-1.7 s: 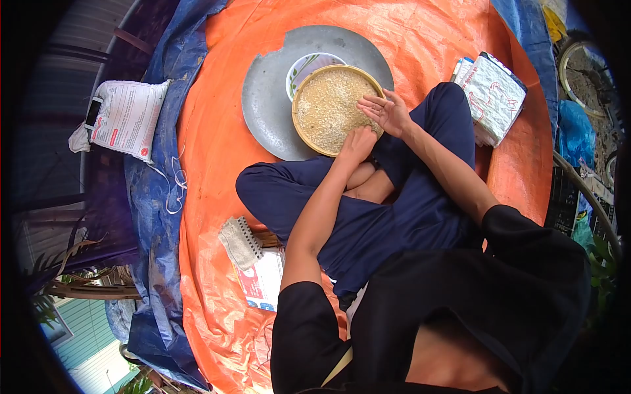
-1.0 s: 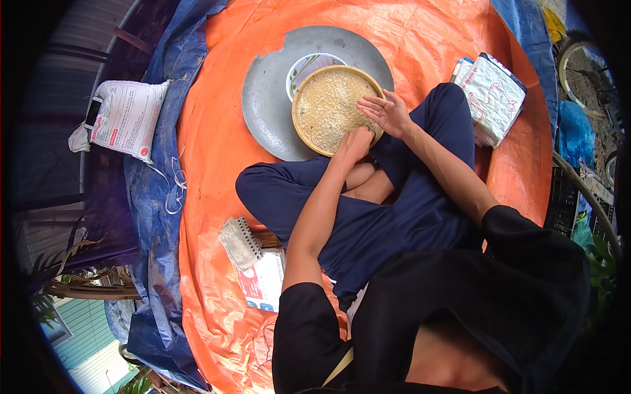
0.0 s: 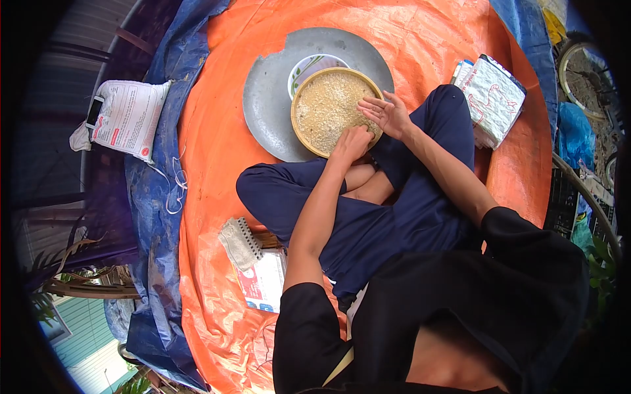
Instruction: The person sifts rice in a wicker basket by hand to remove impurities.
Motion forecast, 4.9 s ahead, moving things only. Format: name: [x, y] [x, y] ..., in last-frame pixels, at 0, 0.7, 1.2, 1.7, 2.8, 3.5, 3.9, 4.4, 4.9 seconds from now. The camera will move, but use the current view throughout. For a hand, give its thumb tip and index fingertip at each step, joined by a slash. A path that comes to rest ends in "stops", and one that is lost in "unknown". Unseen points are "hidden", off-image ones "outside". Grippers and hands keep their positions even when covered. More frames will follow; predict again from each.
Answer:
left hand: [366, 137]/[368, 138] [367, 137]/[366, 139] [368, 138]/[367, 139] [367, 137]/[366, 139] [361, 134]/[359, 125] [361, 131]/[363, 128] [365, 132]/[365, 130] [366, 137]/[366, 138] [366, 137]/[365, 138]

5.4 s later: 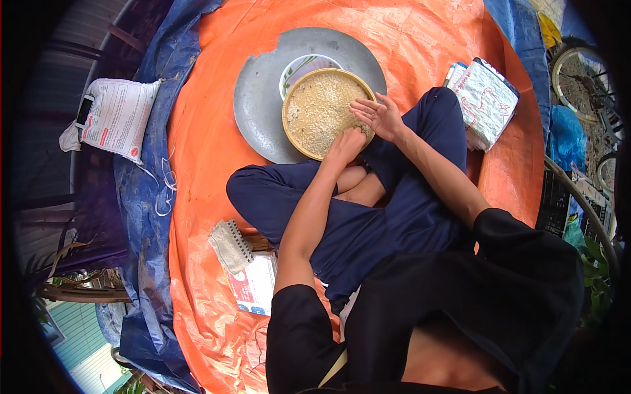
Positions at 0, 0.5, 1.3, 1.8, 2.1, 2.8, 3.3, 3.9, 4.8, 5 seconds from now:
left hand: [358, 138]/[357, 139] [362, 135]/[361, 131] [357, 140]/[357, 141] [353, 140]/[353, 141] [352, 137]/[352, 138] [330, 113]/[331, 111] [317, 114]/[317, 113] [320, 131]/[318, 128] stops

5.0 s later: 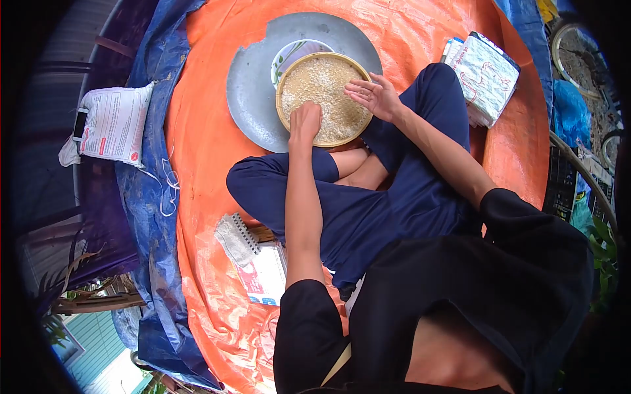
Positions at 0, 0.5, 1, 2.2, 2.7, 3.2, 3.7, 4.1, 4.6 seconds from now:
right hand: [371, 73]/[351, 82] [371, 74]/[351, 83] [365, 79]/[348, 89] [358, 88]/[343, 97] stops

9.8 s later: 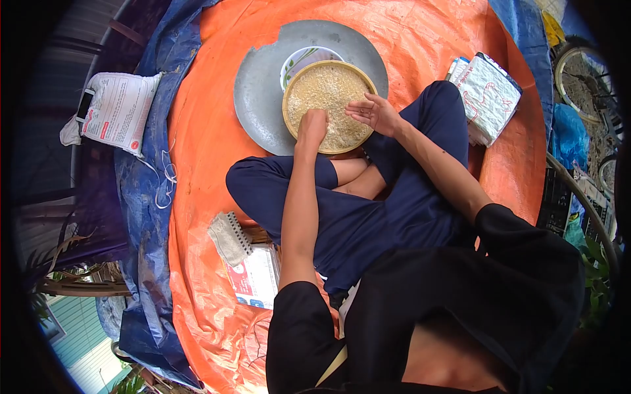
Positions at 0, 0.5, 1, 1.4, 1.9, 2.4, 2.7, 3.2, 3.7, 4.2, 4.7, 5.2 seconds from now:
left hand: [323, 122]/[325, 118] [296, 95]/[305, 95] [307, 104]/[309, 99] [340, 111]/[340, 106] [329, 100]/[327, 96] [331, 92]/[331, 91] [330, 90]/[331, 91] [329, 103]/[325, 100] [353, 112]/[348, 105] [344, 108]/[339, 92] stops
right hand: [366, 93]/[349, 104] [366, 94]/[349, 106] [365, 94]/[349, 107] [359, 104]/[345, 114] [360, 106]/[347, 116] [360, 103]/[347, 115] [361, 101]/[346, 114] stops

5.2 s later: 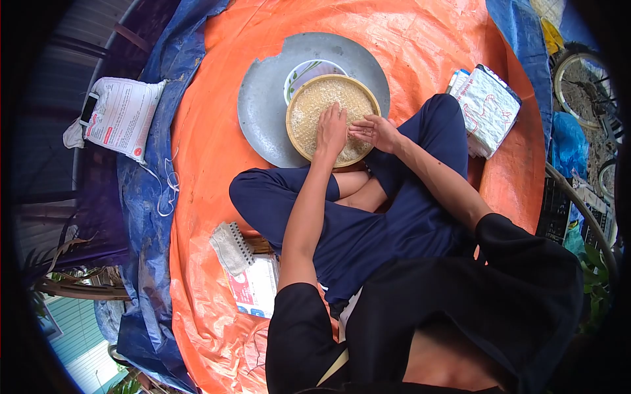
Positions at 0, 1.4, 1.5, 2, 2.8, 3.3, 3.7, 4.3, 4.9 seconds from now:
left hand: [344, 125]/[344, 109] [349, 125]/[348, 113] [348, 125]/[349, 116] [346, 126]/[347, 125] [345, 127]/[346, 125] unknown

